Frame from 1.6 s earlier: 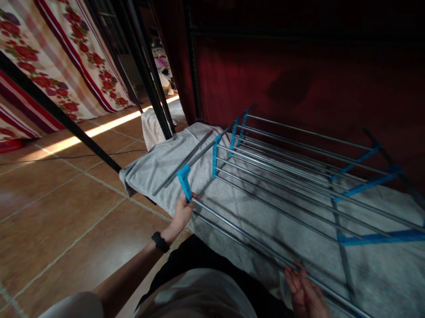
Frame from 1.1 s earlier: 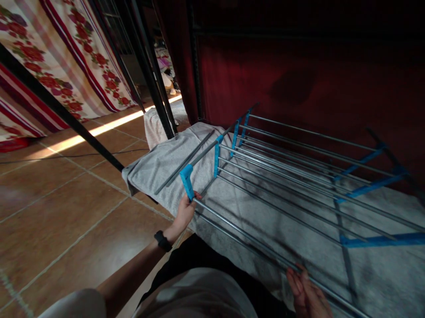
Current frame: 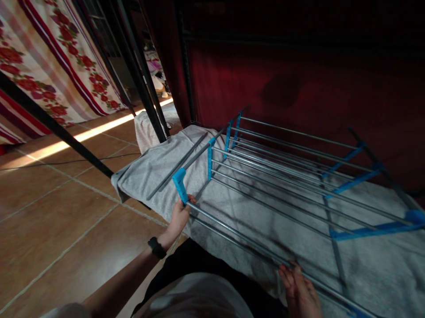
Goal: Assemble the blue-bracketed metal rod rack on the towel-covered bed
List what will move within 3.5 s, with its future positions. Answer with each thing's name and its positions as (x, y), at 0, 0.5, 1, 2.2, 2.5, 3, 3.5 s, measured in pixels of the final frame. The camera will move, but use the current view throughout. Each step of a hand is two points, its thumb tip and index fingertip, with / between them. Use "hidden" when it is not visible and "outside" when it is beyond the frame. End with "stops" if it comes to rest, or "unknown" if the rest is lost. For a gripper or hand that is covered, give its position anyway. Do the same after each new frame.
metal rod rack with blue brackets: (272, 190) (265, 183) (271, 185) stops
loose silver metal rod: (260, 247) (253, 241) (247, 238) (248, 237) (260, 246) (255, 244) (259, 241)
left hand: (192, 204)/(192, 200) (188, 206)/(184, 198) (218, 247)/(233, 247) (215, 242)/(228, 243) (210, 223)/(212, 221) (197, 202)/(198, 202) (198, 197)/(202, 198)
right hand: (292, 269)/(289, 268) (287, 271)/(281, 264) (298, 276)/(291, 269) (292, 270)/(290, 256) (288, 272)/(285, 261) (290, 277)/(286, 264) (291, 274)/(287, 263)

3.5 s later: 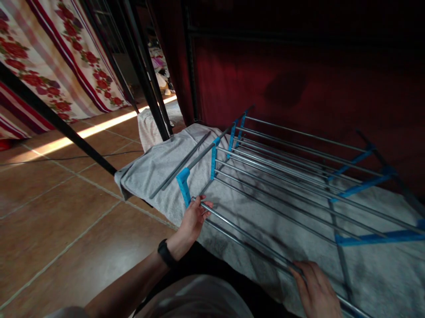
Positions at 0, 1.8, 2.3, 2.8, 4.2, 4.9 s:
loose silver metal rod: (262, 245) (264, 226) (259, 221) (266, 228) (270, 233) (270, 233)
right hand: (295, 278)/(291, 267) (315, 265)/(308, 258) (314, 265)/(305, 256) (296, 263)/(290, 252) (264, 264)/(254, 249) (261, 261)/(254, 249)

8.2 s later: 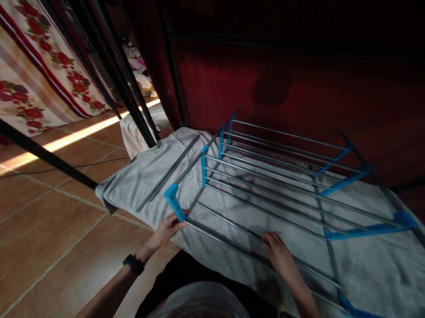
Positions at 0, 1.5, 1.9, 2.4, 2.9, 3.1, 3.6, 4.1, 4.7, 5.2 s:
metal rod rack with blue brackets: (264, 194) (268, 188) (264, 181) (267, 180) stops
loose silver metal rod: (260, 238) (249, 231) stops
left hand: (185, 223)/(188, 215) (231, 234)/(238, 226) (280, 220)/(288, 218) (286, 218)/(292, 218) (287, 217)/(294, 216) stops
right hand: (267, 245)/(262, 243) (289, 238)/(285, 232) (329, 246)/(332, 236) (324, 239)/(329, 233) (326, 235)/(328, 232) (326, 235)/(328, 232) (327, 236)/(328, 233) (326, 236)/(327, 232) (328, 238)/(326, 231) (331, 246)/(328, 232)

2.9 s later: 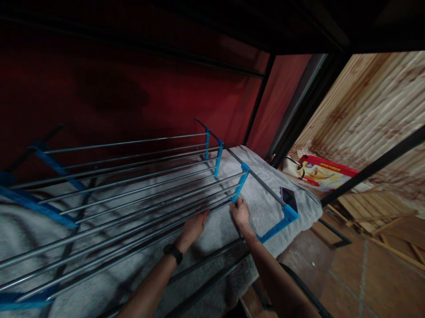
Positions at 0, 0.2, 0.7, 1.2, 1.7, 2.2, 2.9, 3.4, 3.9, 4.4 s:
metal rod rack with blue brackets: (165, 201) (165, 201) (165, 202) (166, 201) (166, 201) (165, 202) (166, 201) (166, 201) (165, 216) (162, 217)
left hand: (204, 218)/(209, 211) (204, 218)/(209, 211) (204, 219)/(209, 212) (204, 219)/(208, 212) (205, 219)/(208, 213) (205, 219)/(207, 212) (205, 218)/(208, 212) (206, 219)/(210, 213) (182, 236)/(189, 231) (181, 238)/(187, 231)
right hand: (233, 204)/(234, 201) (234, 205)/(234, 201) (234, 205)/(234, 202) (234, 206)/(233, 201) (235, 206)/(232, 202) (239, 210)/(233, 201) (234, 208)/(232, 201) (235, 210)/(233, 201) (233, 213)/(235, 206) (197, 232)/(190, 225)

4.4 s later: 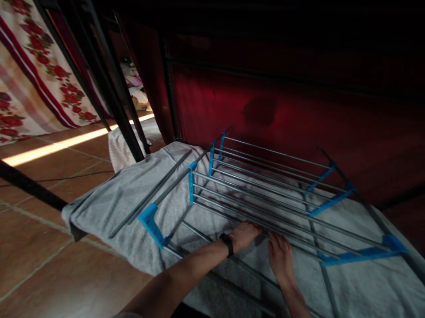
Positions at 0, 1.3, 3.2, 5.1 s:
left hand: (257, 235)/(263, 235) (192, 207)/(194, 202) (192, 207)/(195, 206) (196, 201)/(193, 204)
right hand: (271, 245)/(267, 232) (268, 242)/(264, 236) (268, 241)/(265, 237) (281, 248)/(278, 235)

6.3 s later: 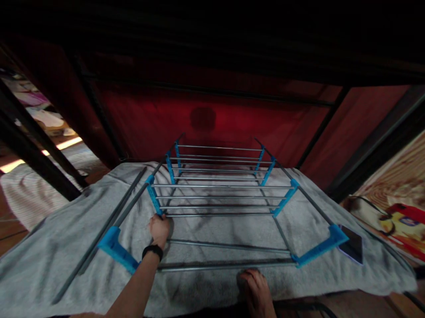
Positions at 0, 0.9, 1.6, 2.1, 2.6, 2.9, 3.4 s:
left hand: (163, 216)/(163, 217) (163, 216)/(162, 218) (164, 216)/(163, 220) (164, 216)/(160, 220) (164, 217)/(164, 219) (164, 217)/(160, 215) (186, 227)/(185, 217)
right hand: (247, 290)/(240, 279) (251, 289)/(242, 282) (257, 231)/(249, 223) (251, 221)/(245, 211) (250, 219)/(245, 211) (250, 220)/(245, 211) (238, 249)/(233, 241)

